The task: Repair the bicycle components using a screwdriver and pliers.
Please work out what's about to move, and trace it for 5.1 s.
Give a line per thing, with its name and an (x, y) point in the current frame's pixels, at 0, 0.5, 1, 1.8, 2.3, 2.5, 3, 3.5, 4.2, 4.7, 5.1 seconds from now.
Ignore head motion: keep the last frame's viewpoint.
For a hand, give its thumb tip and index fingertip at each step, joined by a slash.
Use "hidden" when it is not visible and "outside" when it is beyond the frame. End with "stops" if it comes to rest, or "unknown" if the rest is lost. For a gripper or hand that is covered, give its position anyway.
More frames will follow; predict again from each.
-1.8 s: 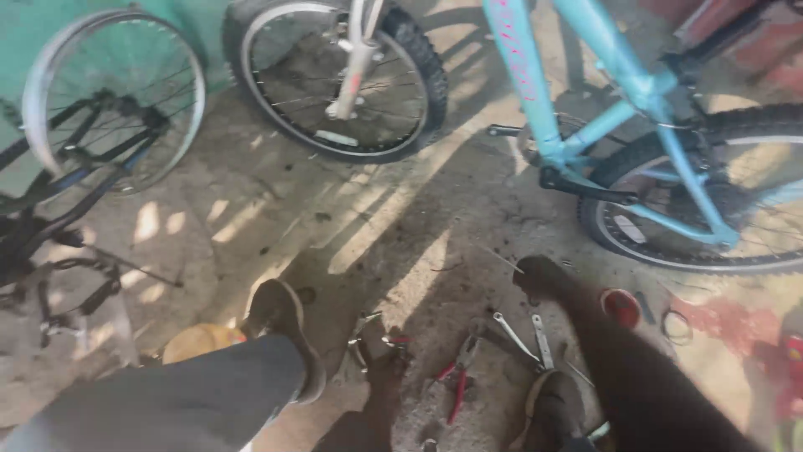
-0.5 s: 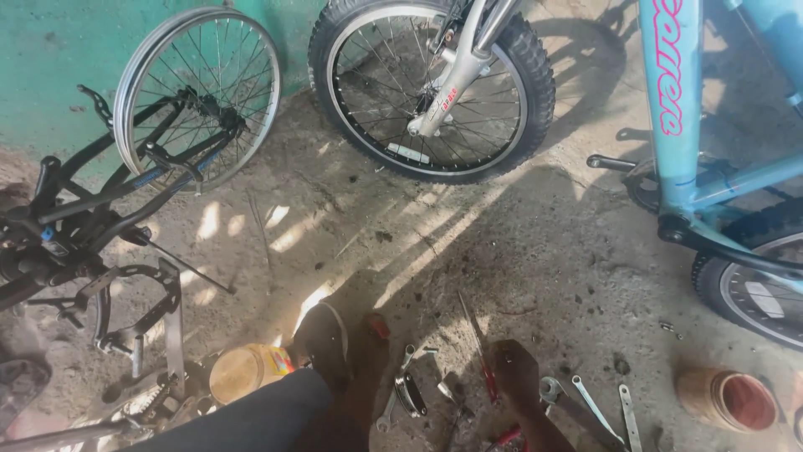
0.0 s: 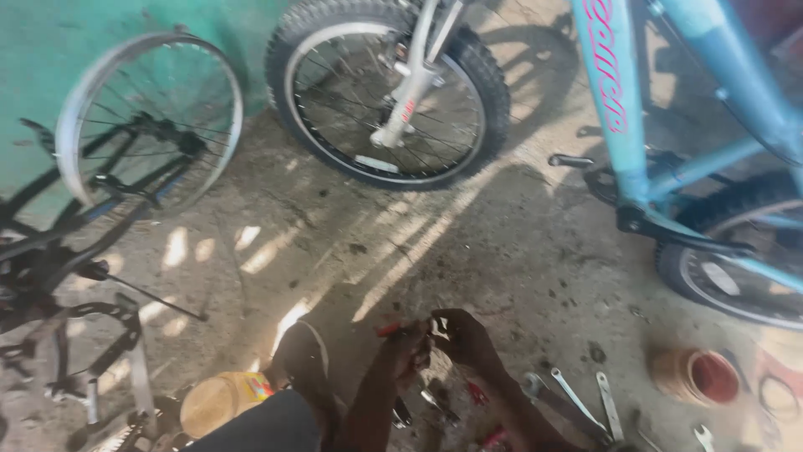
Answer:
red-handled screwdriver: (469, 382) hidden hidden (457, 338) (451, 332) (449, 329) (457, 340) (463, 354) stops
red reflector with black bracket: (397, 331) (403, 333) (416, 332) (412, 346) (416, 341) (415, 339) (425, 343) (432, 342) (508, 330) (530, 345) (529, 335)
black clamp ring: hidden hidden hidden hidden hidden hidden hidden (454, 348) hidden hidden (547, 360)
left hand: (426, 325)/(423, 337) (429, 323)/(429, 333) (439, 336)/(431, 346) (433, 353)/(435, 354) (435, 351)/(431, 348) (431, 347)/(431, 344) (450, 350)/(444, 354) (454, 348)/(446, 353) (527, 340)/(521, 333) (544, 354)/(554, 362) (530, 338)/(542, 336)
right hand: (432, 339)/(437, 313) (435, 331)/(440, 331) (441, 343)/(440, 332) (440, 340)/(438, 362) (440, 342)/(448, 364) (441, 339)/(442, 362) (455, 340)/(450, 361) (478, 340)/(476, 344) (540, 330)/(537, 327) (550, 351)/(552, 350) (558, 352)/(555, 341)

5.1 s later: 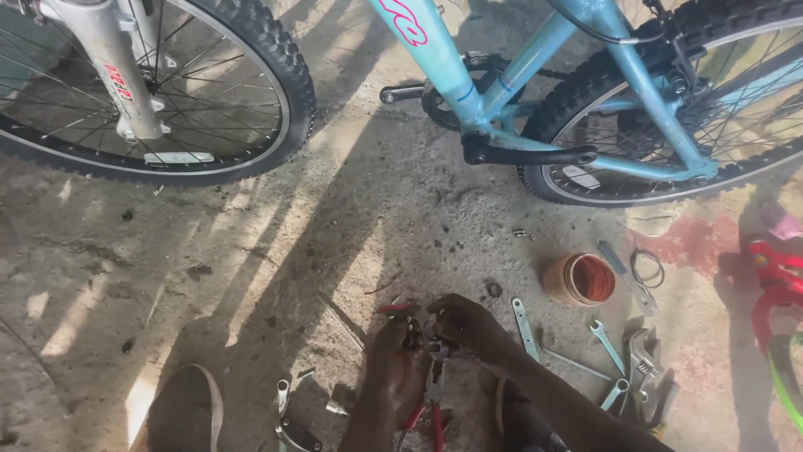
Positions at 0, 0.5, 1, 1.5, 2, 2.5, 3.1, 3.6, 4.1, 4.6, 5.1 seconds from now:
red reflector with black bracket: (403, 316) (405, 315) (407, 312) (423, 305) (427, 303) (392, 323) (401, 324) (412, 326) (417, 329) (412, 333) (427, 333)
black clamp ring: (427, 339) (427, 340) hidden hidden hidden (426, 321) (438, 320) (444, 321) hidden hidden hidden
left hand: (404, 321)/(419, 311) (413, 324)/(420, 317) (420, 321)/(421, 311) (409, 320)/(418, 304) (405, 317)/(426, 307) (410, 329)/(406, 336) (426, 316)/(433, 333) (438, 324)/(444, 333) (442, 322)/(452, 330) (434, 340)/(437, 348) (441, 339)/(447, 360)
right hand: (433, 328)/(430, 316) (432, 325)/(427, 315) (434, 332)/(436, 330) (432, 332)/(430, 329) (431, 334)/(427, 330) (433, 333)/(435, 330) (435, 334)/(437, 307) (447, 319)/(442, 307) (450, 317)/(443, 303) (447, 334)/(441, 324) (450, 323)/(450, 334)

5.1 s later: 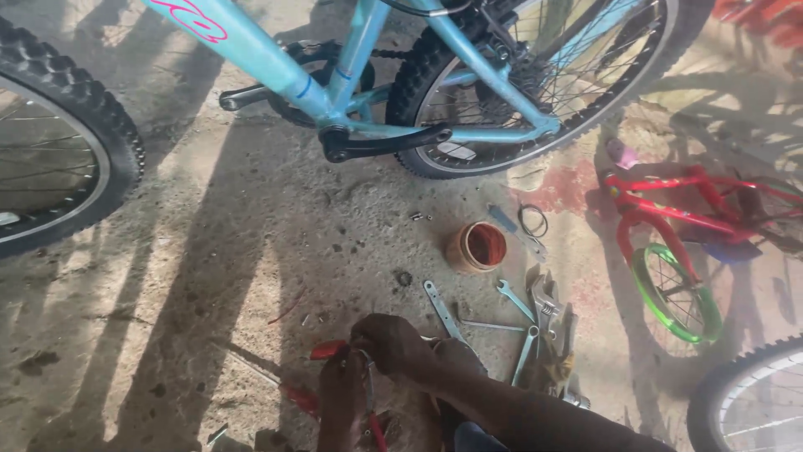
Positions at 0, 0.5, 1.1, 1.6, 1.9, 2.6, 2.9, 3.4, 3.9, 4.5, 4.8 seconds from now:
red reflector with black bracket: (335, 352) (336, 352) (330, 355) (338, 351) (337, 354) (332, 353) (342, 347) (334, 354) (298, 340) (353, 308) (353, 308)
black clamp ring: hidden hidden hidden hidden hidden (359, 346) (364, 348) (364, 348) (358, 343) (347, 369) hidden
left hand: (354, 351)/(366, 369) (360, 350)/(372, 365) (356, 348)/(366, 363) (359, 345)/(373, 357) (357, 348)/(369, 365) (349, 347)/(362, 362) (362, 348)/(365, 373) (350, 345)/(364, 360) (311, 367)/(278, 348) (330, 364)/(341, 355) (343, 388)/(329, 388)
right hand: (351, 337)/(357, 347) (356, 334)/(359, 344) (355, 343)/(354, 335) (353, 339)/(356, 343) (347, 341)/(353, 348) (358, 351)/(354, 341) (361, 340)/(362, 343) (362, 338)/(364, 338) (357, 341)/(355, 349) (338, 366)/(353, 377) (361, 443)/(390, 414)

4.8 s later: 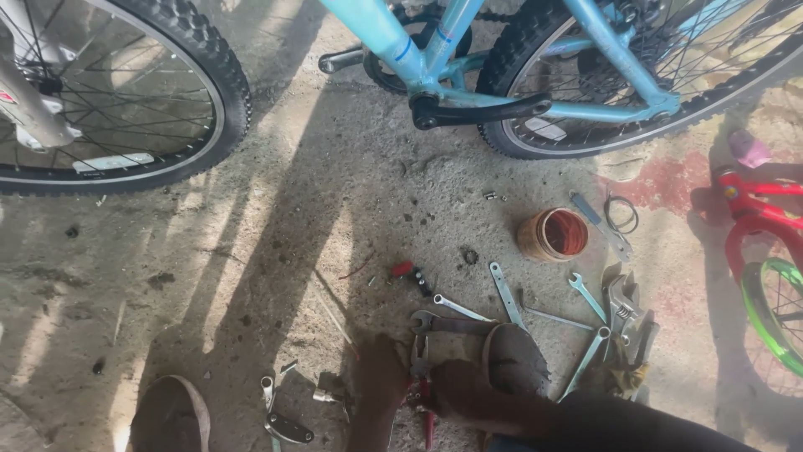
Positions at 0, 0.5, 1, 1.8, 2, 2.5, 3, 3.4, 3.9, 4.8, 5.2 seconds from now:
red-handled pliers: (422, 380) (407, 353) hidden hidden hidden hidden hidden hidden hidden hidden hidden
left hand: (402, 351)/(389, 349) (360, 353)/(376, 349) unknown
right hand: (413, 405)/(443, 385) (406, 353)/(425, 356) unknown

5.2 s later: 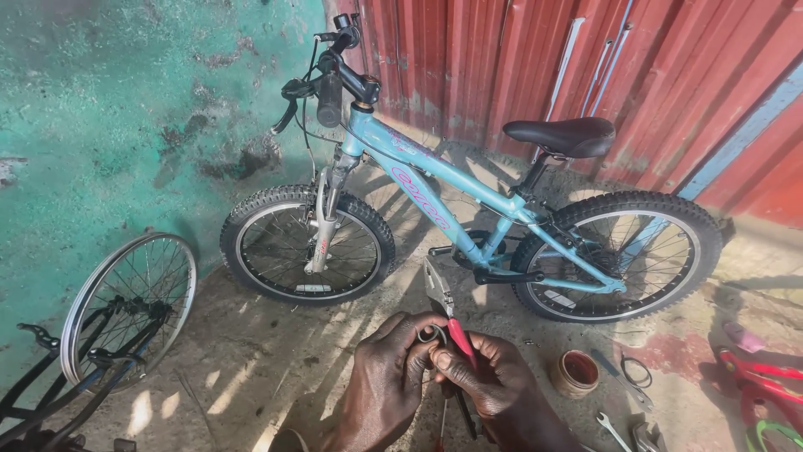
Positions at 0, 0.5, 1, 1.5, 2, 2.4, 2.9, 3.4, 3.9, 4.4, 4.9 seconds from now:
red-handled pliers: (450, 316) (451, 320) (463, 326) (478, 297) (471, 298) (413, 347) (419, 344) (425, 335) (416, 341) (421, 346) (411, 351)
black clamp ring: (429, 334) (431, 336) (411, 313) (438, 326) (415, 310) (367, 292) (377, 292) (404, 313) (403, 323) (425, 305) (412, 307)
left hand: (430, 339)/(448, 322) (434, 339)/(445, 320) (417, 316)/(425, 300) (438, 332)/(438, 318) (418, 318)/(414, 316) (364, 290)/(369, 292) (376, 302)/(375, 291) (400, 322)/(396, 311) (390, 339)/(390, 320) (398, 339)/(362, 316) (409, 339)/(435, 322)
right hand: (435, 354)/(431, 370) (440, 353)/(429, 368) (447, 348)/(437, 373) (458, 339)/(459, 311) (461, 331)/(451, 327) (429, 370)/(399, 373) (425, 376)/(412, 367) (426, 366)/(416, 363) (413, 377)/(403, 353) (423, 368)/(407, 388) (426, 364)/(418, 398)

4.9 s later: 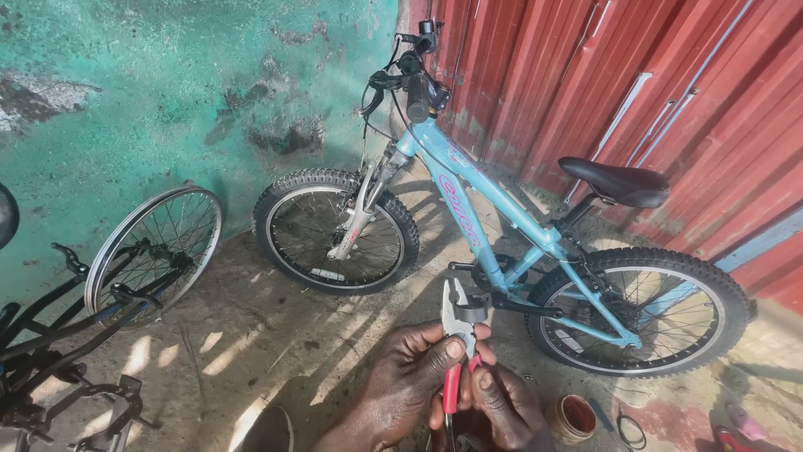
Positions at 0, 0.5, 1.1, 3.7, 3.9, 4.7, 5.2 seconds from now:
red-handled pliers: (462, 354) (457, 351) (453, 362) (454, 368) (447, 373) (497, 369) (482, 425)
black clamp ring: (470, 313) (467, 313) (461, 322) (466, 330) (467, 330) hidden hidden
left hand: (464, 343)/(487, 332) (469, 348)/(446, 294) (450, 333)/(454, 319) (504, 410)/(459, 399) (494, 396)/(456, 401) outside outside
right hand: (479, 370)/(461, 402) (460, 374)/(426, 401) (446, 395)/(413, 410) unknown

